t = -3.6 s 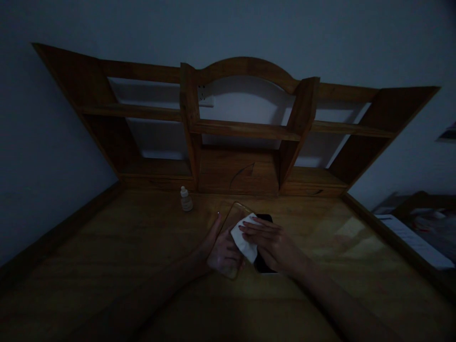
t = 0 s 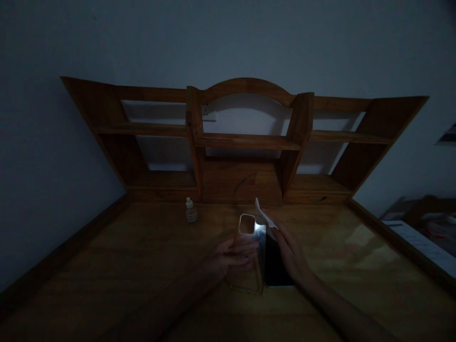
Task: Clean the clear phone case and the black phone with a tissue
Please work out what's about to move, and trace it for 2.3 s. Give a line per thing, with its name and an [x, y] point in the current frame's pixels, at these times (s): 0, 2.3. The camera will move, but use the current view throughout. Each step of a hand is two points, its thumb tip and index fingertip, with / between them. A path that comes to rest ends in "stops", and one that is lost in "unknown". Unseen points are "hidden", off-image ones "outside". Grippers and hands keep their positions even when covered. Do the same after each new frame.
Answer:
white tissue: [265, 215] [241, 255]
left hand: [248, 260]/[251, 238] [243, 251]/[244, 228]
right hand: [274, 229]/[266, 215] [257, 267]/[238, 258]

